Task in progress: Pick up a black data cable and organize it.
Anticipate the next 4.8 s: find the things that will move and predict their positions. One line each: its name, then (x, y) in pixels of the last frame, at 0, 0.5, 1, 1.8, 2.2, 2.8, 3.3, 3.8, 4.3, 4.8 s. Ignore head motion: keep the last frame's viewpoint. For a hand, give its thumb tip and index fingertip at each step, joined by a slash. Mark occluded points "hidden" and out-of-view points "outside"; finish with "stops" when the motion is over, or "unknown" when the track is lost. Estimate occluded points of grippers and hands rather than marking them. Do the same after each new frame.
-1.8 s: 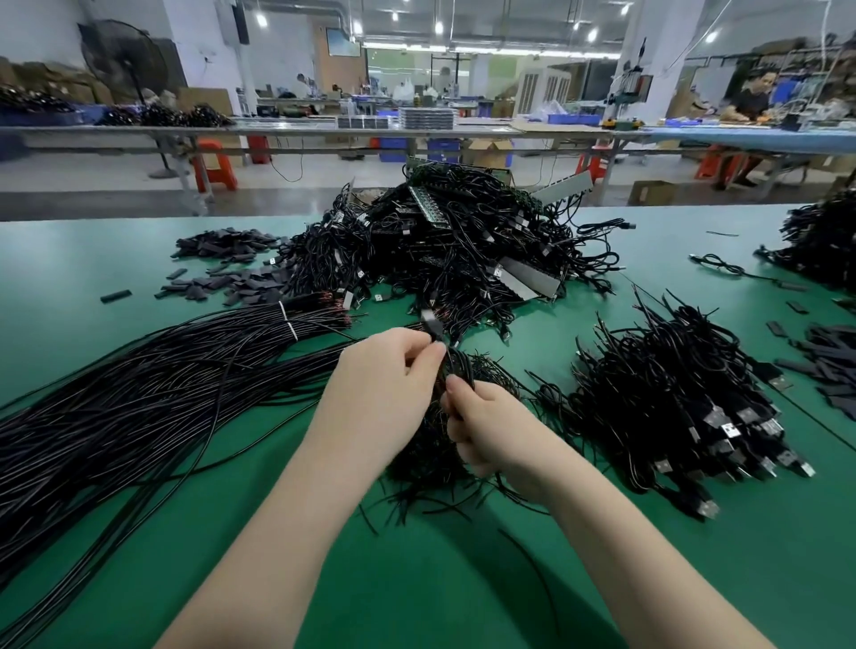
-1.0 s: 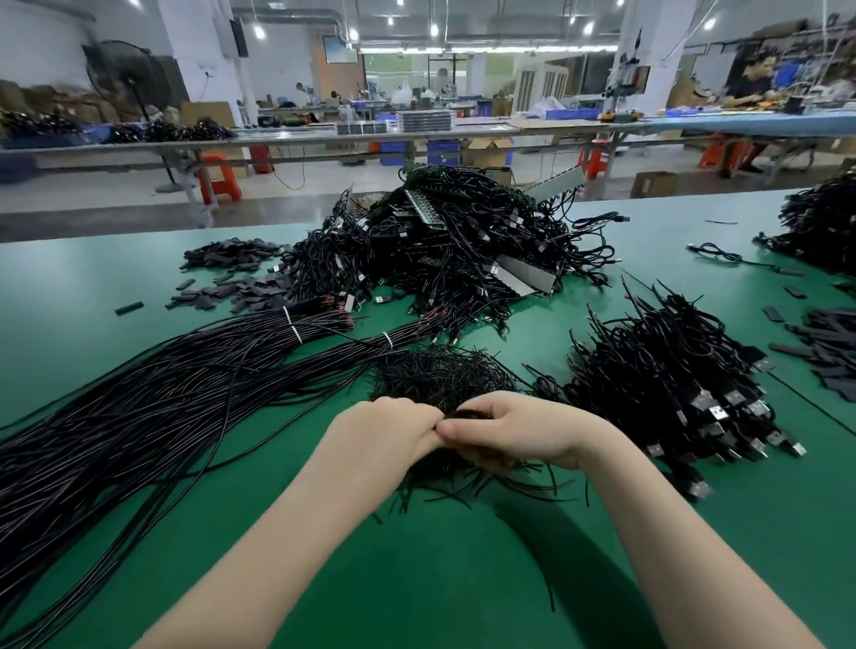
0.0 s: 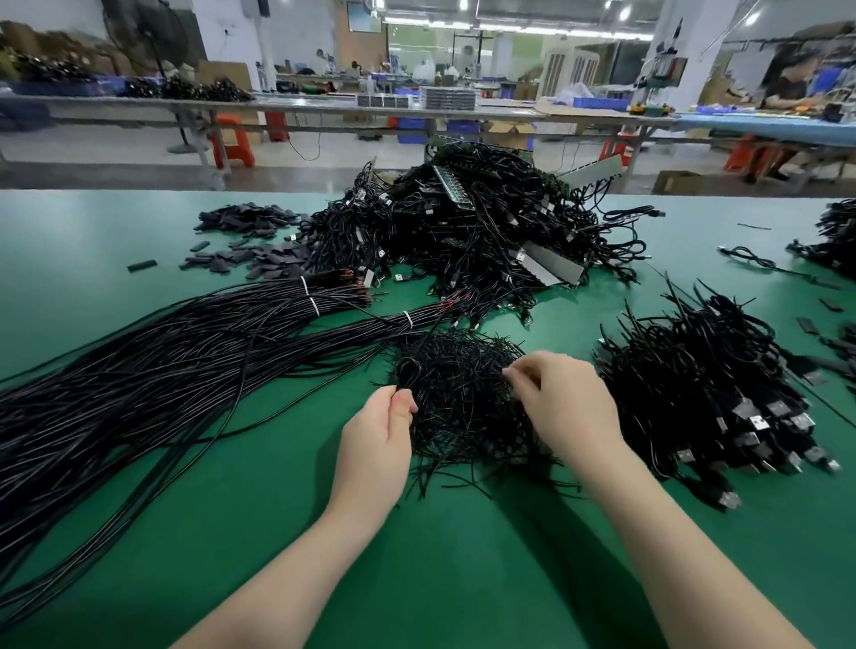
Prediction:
black USB data cable: (404, 385) (434, 398) (438, 417) (420, 399) (420, 383) (426, 375) (428, 390) (423, 394) (413, 403) (417, 369)
black twist tie: (506, 375) (441, 407) (441, 420) (425, 397) (429, 388) (435, 382) (438, 389) (437, 388) (430, 384) (432, 372)
left hand: (398, 389)/(414, 421) (426, 406)/(421, 442) (438, 428)/(427, 443) (408, 388)/(432, 415) (419, 389)/(433, 378) (428, 383)/(441, 379) (444, 399)/(446, 385) (438, 388)/(430, 385) (431, 384)/(438, 393) (431, 373)/(430, 367)
right hand: (506, 363)/(504, 370) (434, 402)/(437, 403) (436, 407)/(445, 413) (429, 396)/(426, 406) (423, 388)/(426, 403) (431, 382)/(434, 403) (436, 386)/(442, 406) (433, 391)/(442, 397) (459, 373)/(452, 400) (432, 371)/(426, 392)

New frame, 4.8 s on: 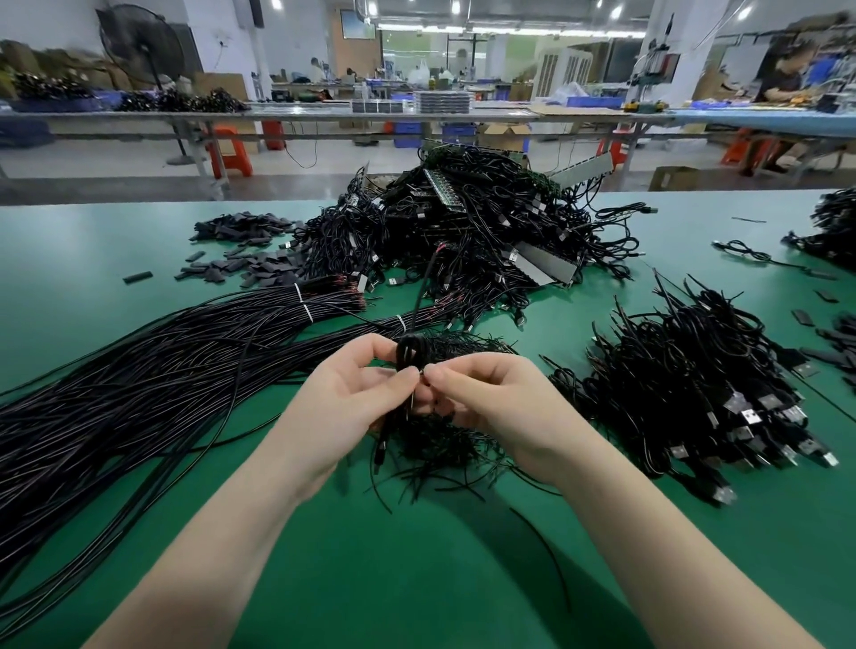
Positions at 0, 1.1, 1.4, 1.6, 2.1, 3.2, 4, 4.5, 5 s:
black USB data cable: (405, 371) (406, 359) (409, 368) (414, 378) (413, 394) (398, 376) (401, 367) (400, 357) (423, 360)
black twist tie: (420, 373) (422, 374) (422, 385) (428, 394) (434, 419) (416, 361) (420, 354) (424, 341) (437, 378)
left hand: (419, 374)/(419, 368) (415, 374)/(436, 359) (421, 384)/(436, 361) (419, 394)/(438, 367) (420, 414)/(443, 398) (416, 368)/(429, 369) (425, 358)/(437, 350) (414, 347)/(432, 330) (434, 376)/(450, 352)
right hand: (421, 372)/(415, 393) (421, 373)/(415, 398) (420, 392)/(431, 403) (427, 401)/(431, 405) (421, 412)/(430, 417) (446, 348)/(434, 358) (437, 350)/(431, 350) (437, 337)/(423, 340) (434, 384)/(432, 389)

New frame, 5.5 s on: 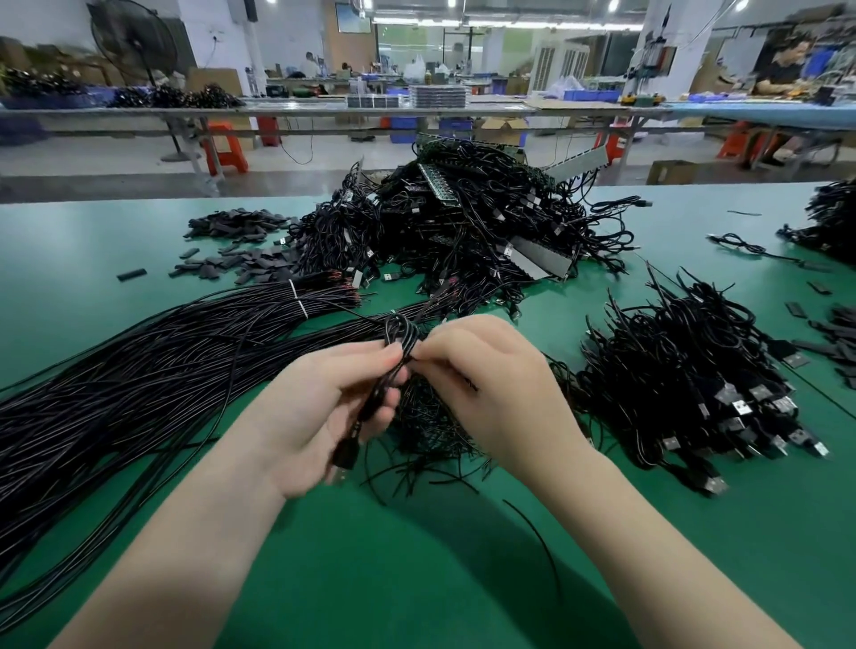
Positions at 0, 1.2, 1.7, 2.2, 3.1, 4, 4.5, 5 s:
black USB data cable: (388, 372) (394, 363) (401, 356) (394, 366) (739, 334) stops
black USB data cable: hidden hidden hidden hidden hidden (247, 156) (350, 300) (500, 318)
black twist tie: (408, 356) (411, 339) (415, 356) (410, 347) hidden hidden hidden hidden
left hand: (407, 358)/(416, 364) (402, 343)/(421, 339) (416, 353)/(432, 328) (403, 352)/(410, 351) (348, 405)/(349, 374) (217, 201)/(238, 172) (322, 376)/(322, 347) (376, 298)/(406, 305)
right hand: (426, 354)/(424, 352) (434, 338)/(424, 325) (414, 361)/(417, 367) (435, 346)/(421, 342) (581, 326)/(592, 303) (502, 421)/(499, 386) (388, 186)/(419, 165) (628, 530)/(632, 443)

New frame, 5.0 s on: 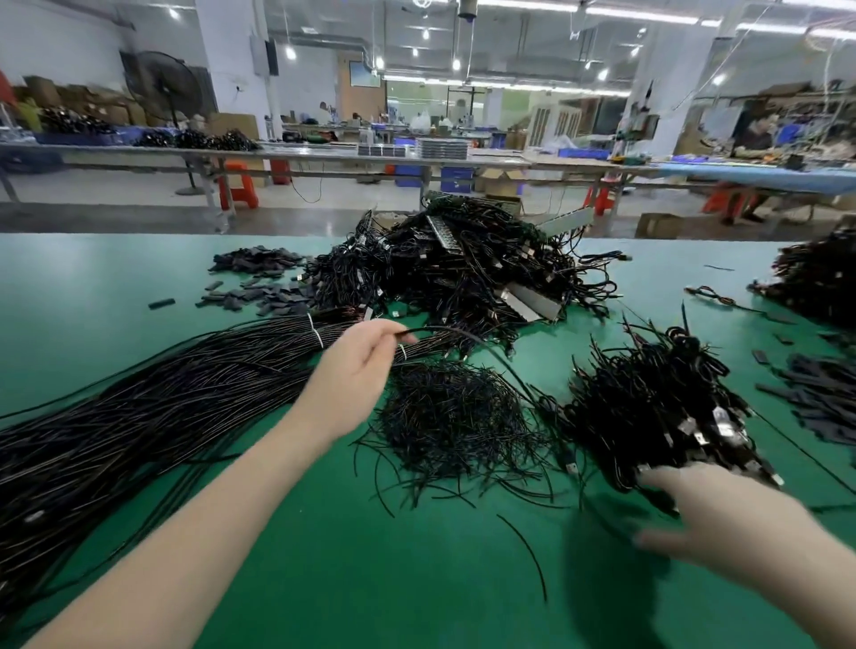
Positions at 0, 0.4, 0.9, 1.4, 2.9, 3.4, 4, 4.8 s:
black USB data cable: (495, 355) (532, 407) (451, 432) (433, 433) (421, 426) (461, 383) (464, 328) (439, 348)
left hand: (394, 335)/(418, 341) (436, 312)/(447, 292) (393, 292)/(434, 308) (403, 299)/(431, 309) (405, 303)/(418, 315) (452, 372)/(474, 419) (440, 327)/(478, 350) (438, 314)/(476, 329)
right hand: (602, 542)/(608, 468) (500, 298)/(479, 339) (423, 396)/(420, 424) (403, 400)/(397, 430) (409, 401)/(400, 425) (459, 368)/(481, 408) (484, 326)/(459, 352) (468, 326)/(443, 345)

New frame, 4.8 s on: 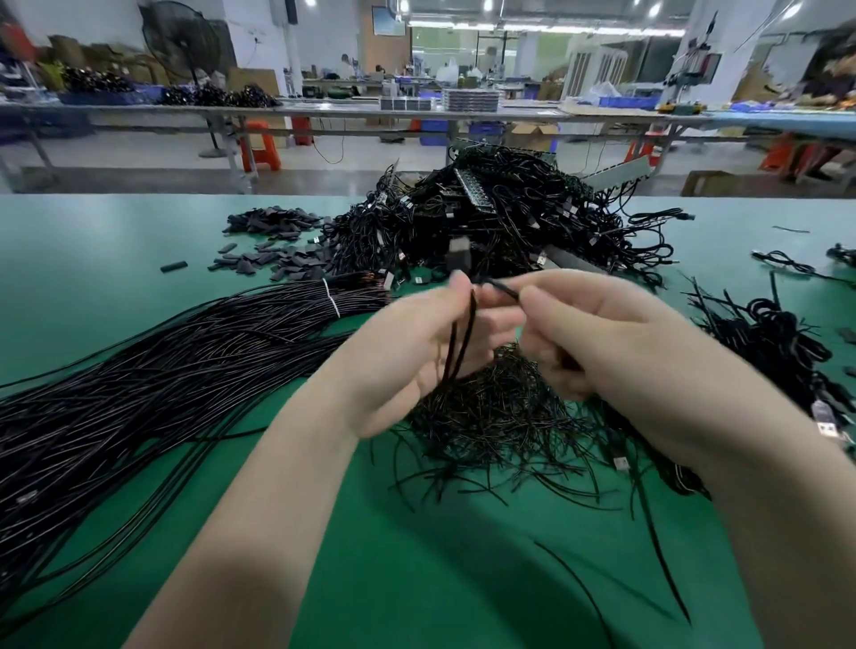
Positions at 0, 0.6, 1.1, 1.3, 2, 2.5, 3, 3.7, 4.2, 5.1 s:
black USB data cable: (471, 321) (485, 358) (437, 334) (450, 349) (461, 326) (444, 303) (464, 319) (475, 356) (469, 372) (499, 459)
left hand: (469, 279)/(518, 299) (501, 317)/(512, 391) (431, 248)/(459, 265) (460, 262)/(481, 295) (468, 258)/(484, 317) (414, 228)/(446, 263) (451, 266)/(469, 305) (491, 310)/(493, 346) (476, 341)/(485, 373) (499, 466)/(495, 450)
right hand: (510, 294)/(477, 319) (515, 338)/(532, 390) (461, 359)/(451, 398) (472, 358)/(454, 333) (457, 326)/(456, 326) (445, 343)/(443, 386) (464, 324)/(525, 255) (444, 369)/(446, 356) (464, 381)/(476, 405) (488, 460)/(507, 483)

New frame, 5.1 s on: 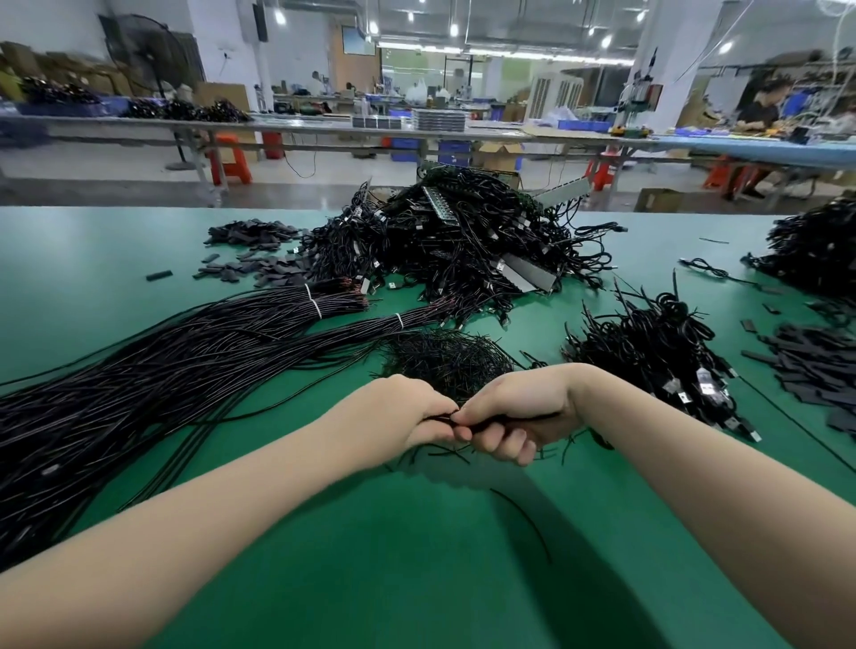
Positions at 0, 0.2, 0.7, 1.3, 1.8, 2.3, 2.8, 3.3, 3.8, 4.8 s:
black USB data cable: (461, 420) (468, 414) (413, 389) (419, 386) (432, 398) (445, 405) (461, 385) (416, 395) (408, 386) (418, 373)
black twist tie: (528, 519) (528, 519) (517, 505) (432, 357) (424, 382) (437, 390) (467, 395) (423, 382) (412, 383) (423, 380)
left hand: (461, 424)/(459, 416) (455, 414)/(450, 411) (412, 385)/(424, 399) (421, 386)/(428, 412) (442, 394)/(429, 407) (445, 406)/(439, 409) (458, 387)/(468, 415) (407, 373)/(418, 396) (404, 376)/(416, 380) (417, 369)/(430, 369)
right hand: (453, 422)/(467, 436) (449, 390)/(460, 439) (492, 496)/(508, 502) (432, 368)/(426, 364) (425, 380)/(419, 378) (435, 392)/(445, 394) (469, 394)/(480, 393) (429, 381)/(436, 388) (411, 385)/(421, 393) (425, 376)/(417, 395)

